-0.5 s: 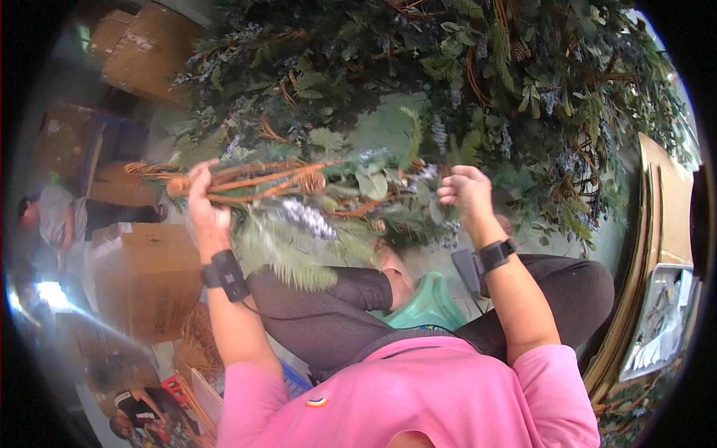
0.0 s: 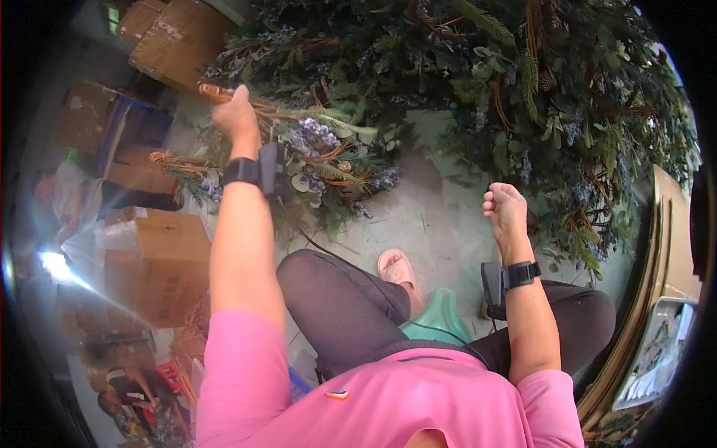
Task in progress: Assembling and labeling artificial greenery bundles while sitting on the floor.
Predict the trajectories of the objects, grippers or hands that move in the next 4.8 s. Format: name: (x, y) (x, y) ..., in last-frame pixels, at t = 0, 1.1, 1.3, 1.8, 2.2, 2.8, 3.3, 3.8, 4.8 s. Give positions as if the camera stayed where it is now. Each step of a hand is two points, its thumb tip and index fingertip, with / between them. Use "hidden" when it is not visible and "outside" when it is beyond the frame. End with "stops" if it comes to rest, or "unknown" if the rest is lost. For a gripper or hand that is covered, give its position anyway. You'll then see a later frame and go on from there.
greenery bundle with blue berries and fern: (308, 140) (325, 127) (321, 99) (238, 93) hidden hidden hidden hidden hidden
left hand: (238, 88)/(232, 93) (289, 92)/(264, 94) (280, 46)/(257, 53) (90, 42)/(88, 45) (283, 143)/(286, 135) (513, 180)/(519, 174) (591, 308)/(593, 305) (593, 310)/(595, 307) unknown
right hand: (494, 192)/(492, 185) (450, 209)/(447, 211) (454, 184)/(453, 177) (373, 88)/(356, 84) (352, 140)/(348, 138) (678, 299)/(678, 291) (588, 425)/(586, 437) (617, 427)/(616, 424) unknown

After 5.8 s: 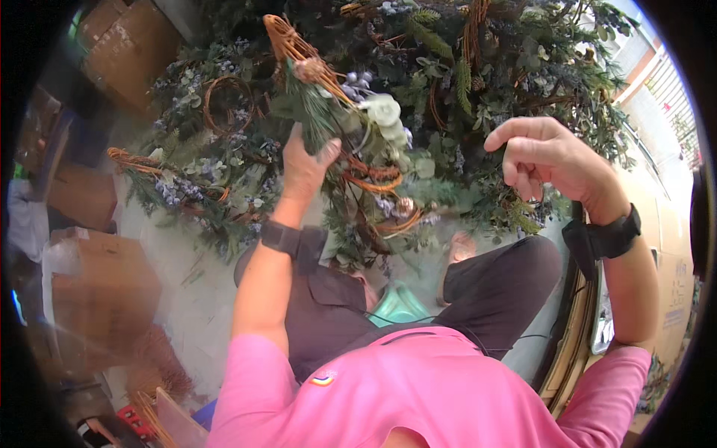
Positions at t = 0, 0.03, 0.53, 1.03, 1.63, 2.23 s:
greenery bundle with twig frame and pine cones: (356, 157) (356, 150) (374, 149) (335, 151) stops
thin tag string: hidden hidden hidden hidden (601, 305) (593, 321)
left hand: (346, 142)/(324, 122) (337, 135)/(318, 121) (323, 138)/(315, 124) (290, 133)/(280, 123) (291, 132)/(279, 128) (293, 133)/(283, 131)
right hand: (518, 132)/(498, 150) (506, 147)/(495, 157) (556, 224)/(549, 221) (608, 295)/(607, 296) (600, 306)/(599, 308) (601, 320)/(598, 320)

